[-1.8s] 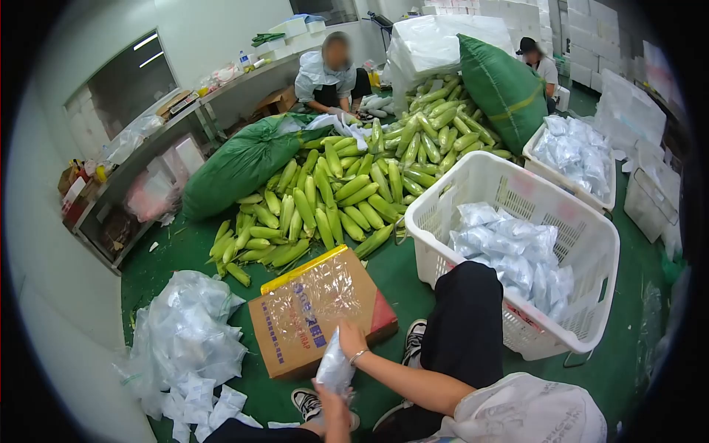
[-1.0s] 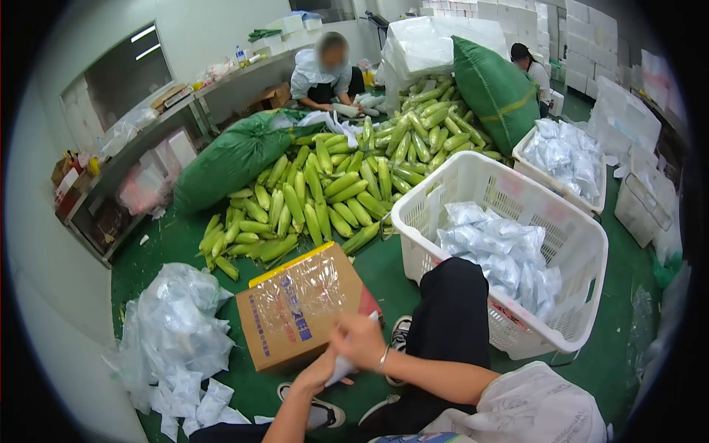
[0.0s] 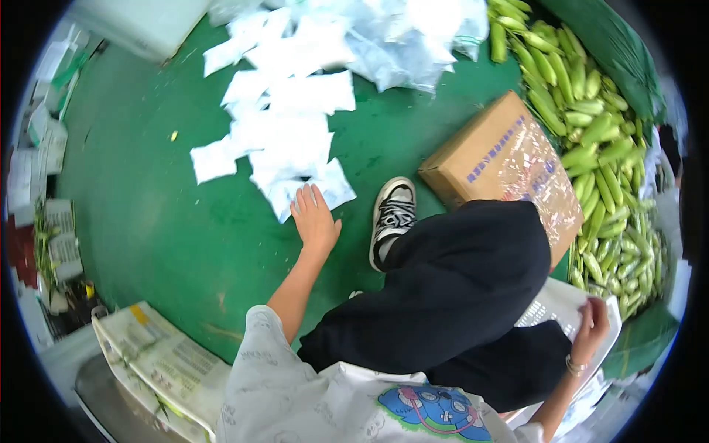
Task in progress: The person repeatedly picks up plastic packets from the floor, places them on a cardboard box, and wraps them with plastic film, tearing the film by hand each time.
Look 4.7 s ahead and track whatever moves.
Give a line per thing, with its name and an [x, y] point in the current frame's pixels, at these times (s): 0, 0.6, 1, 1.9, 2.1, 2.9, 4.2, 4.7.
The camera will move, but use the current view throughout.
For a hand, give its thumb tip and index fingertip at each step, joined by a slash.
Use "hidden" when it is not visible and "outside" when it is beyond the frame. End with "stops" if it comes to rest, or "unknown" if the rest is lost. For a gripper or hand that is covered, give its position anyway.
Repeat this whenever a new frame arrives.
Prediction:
white plastic packet: [288, 199] [289, 210] [610, 182] [557, 190] [555, 198] [561, 232] [484, 318] [508, 338]
left hand: [336, 214]/[313, 188] [289, 226]/[292, 195] [591, 173]/[614, 157] [512, 192]/[501, 189] [555, 180]/[546, 178] [540, 236]/[551, 215] [540, 257]/[531, 247] [535, 331]/[528, 321]
right hand: [588, 306]/[589, 301] [548, 288]/[551, 276] [543, 263]/[545, 250] [550, 220]/[567, 190] [548, 219]/[564, 193] [573, 219]/[573, 214] [515, 227]/[519, 208] [543, 317]/[516, 317]

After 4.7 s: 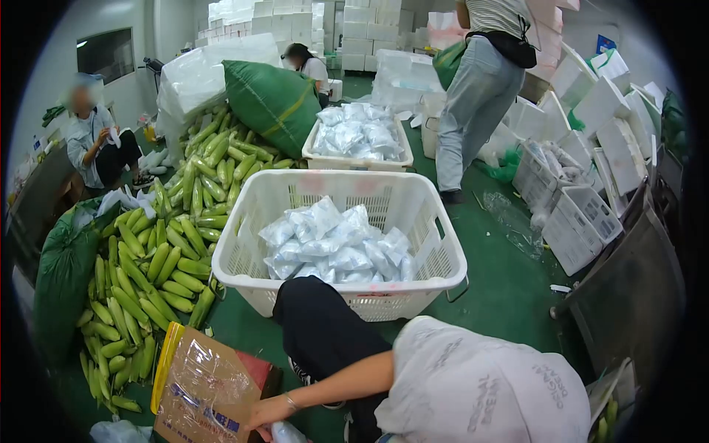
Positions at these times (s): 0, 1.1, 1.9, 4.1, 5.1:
white plastic packet: [288, 434] hidden [340, 437] [309, 218] hidden
left hand: [270, 404]/[274, 396] [291, 422]/[298, 411] [312, 430]/[322, 418] unknown
right hand: [249, 432]/[269, 439] outside [289, 428]/[295, 424] [305, 232]/[290, 212] unknown

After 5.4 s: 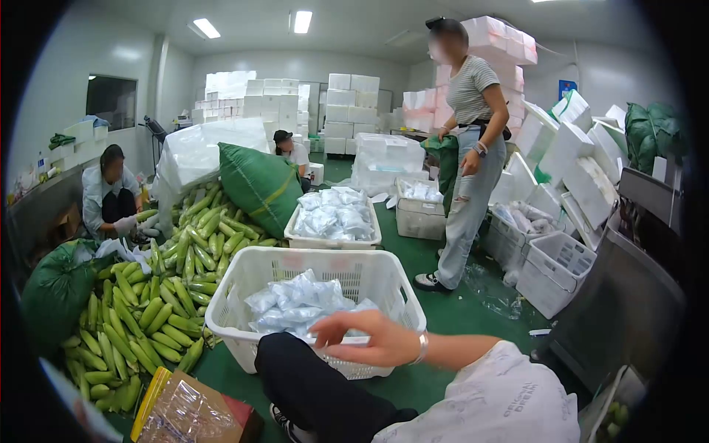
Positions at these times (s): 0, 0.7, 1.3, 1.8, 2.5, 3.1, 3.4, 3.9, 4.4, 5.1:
white plastic packet: hidden [104, 386] [131, 381] [141, 393] [145, 399] [145, 403] [145, 404] [160, 409] [274, 423] [261, 417]

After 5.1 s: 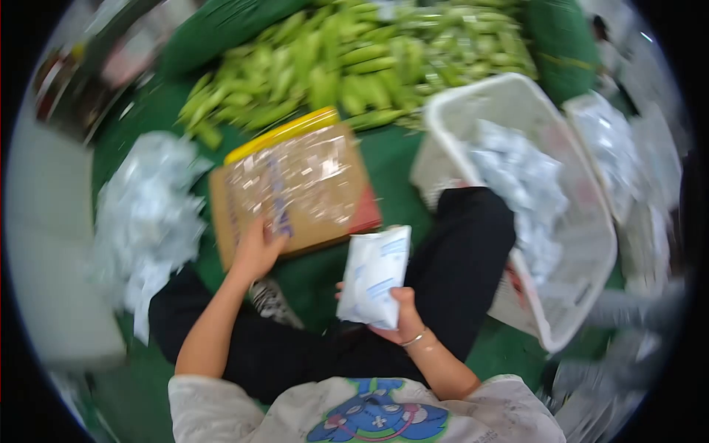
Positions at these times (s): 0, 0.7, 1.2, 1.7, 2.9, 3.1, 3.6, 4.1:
white plastic packet: [373, 277] [314, 205] hidden hidden [279, 182] [279, 187] [273, 234] [281, 241]
yellow roll of cling film: [281, 135] [281, 135] [281, 135] [281, 135] [281, 135] [281, 135] [242, 134] [260, 133]
left hand: [284, 237]/[271, 225] [245, 230]/[237, 234] unknown
right hand: [393, 290]/[353, 273] [313, 230]/[333, 185] unknown

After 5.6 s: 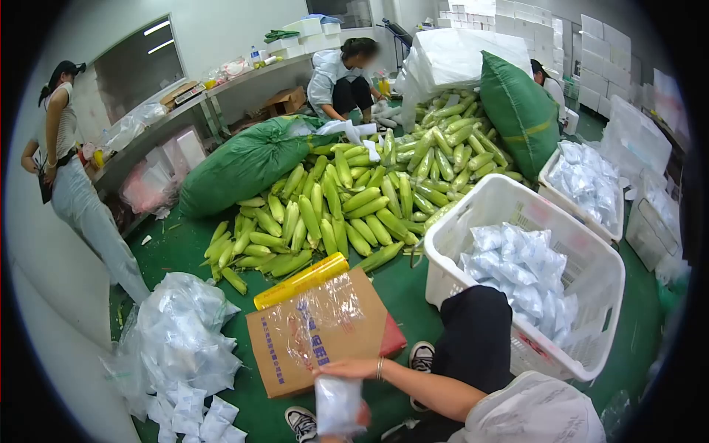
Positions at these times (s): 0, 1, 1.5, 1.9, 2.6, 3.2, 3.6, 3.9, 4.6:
white plastic packet: [338, 404] [363, 408] [563, 206] hidden hidden hidden hidden hidden hidden
white plastic packet: hidden hidden hidden outside [268, 293] [302, 317] [311, 309] [323, 340] [330, 353]
left hand: [338, 388]/[370, 393] [362, 390]/[380, 400] [249, 362]/[242, 346] outside [254, 318]/[252, 323] [304, 320]/[303, 309] [294, 324]/[301, 303] [310, 354]/[315, 330] [330, 371]/[314, 352]
right hand: [320, 374]/[320, 371] [354, 393]/[366, 383] [524, 203]/[518, 196] [493, 221]/[496, 217] [289, 319]/[275, 272] [320, 328]/[297, 307] [327, 329]/[335, 306] [325, 309]/[325, 308] [340, 361]/[330, 362]

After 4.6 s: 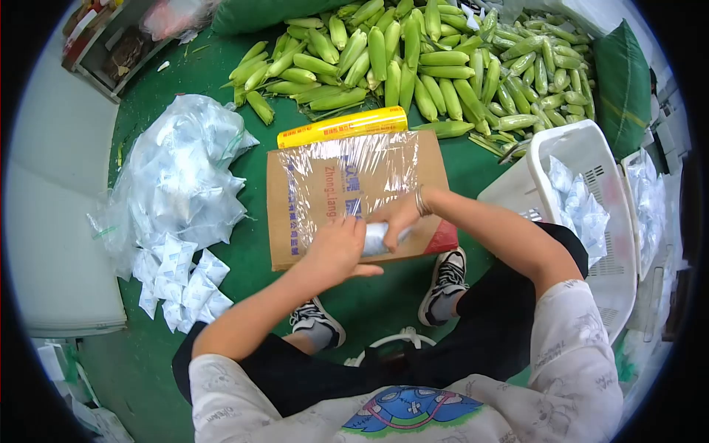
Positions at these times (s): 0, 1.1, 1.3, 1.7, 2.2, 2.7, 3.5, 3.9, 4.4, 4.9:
white plastic packet: [379, 237] [375, 281] [344, 265] [461, 243] [633, 185] hidden hidden hidden hidden hidden
white plastic packet: hidden hidden hidden hidden hidden [194, 284] [382, 186] [377, 198] [358, 195] [392, 191]
left hand: [375, 266]/[359, 231] [352, 282]/[359, 274] [319, 254]/[328, 249] [450, 259]/[449, 256] [209, 261]/[205, 254] [205, 285]/[198, 279] [377, 203]/[391, 181] [352, 254]/[330, 234] [328, 265]/[325, 271] [381, 208]/[382, 169]
right hand: [389, 253]/[370, 246] [393, 228]/[397, 223] [347, 299]/[340, 265] [479, 175]/[473, 204] [626, 164]/[628, 164] [345, 247]/[338, 217] [427, 217]/[427, 231] [369, 217]/[370, 190] [397, 207]/[366, 164] [390, 211]/[375, 184]

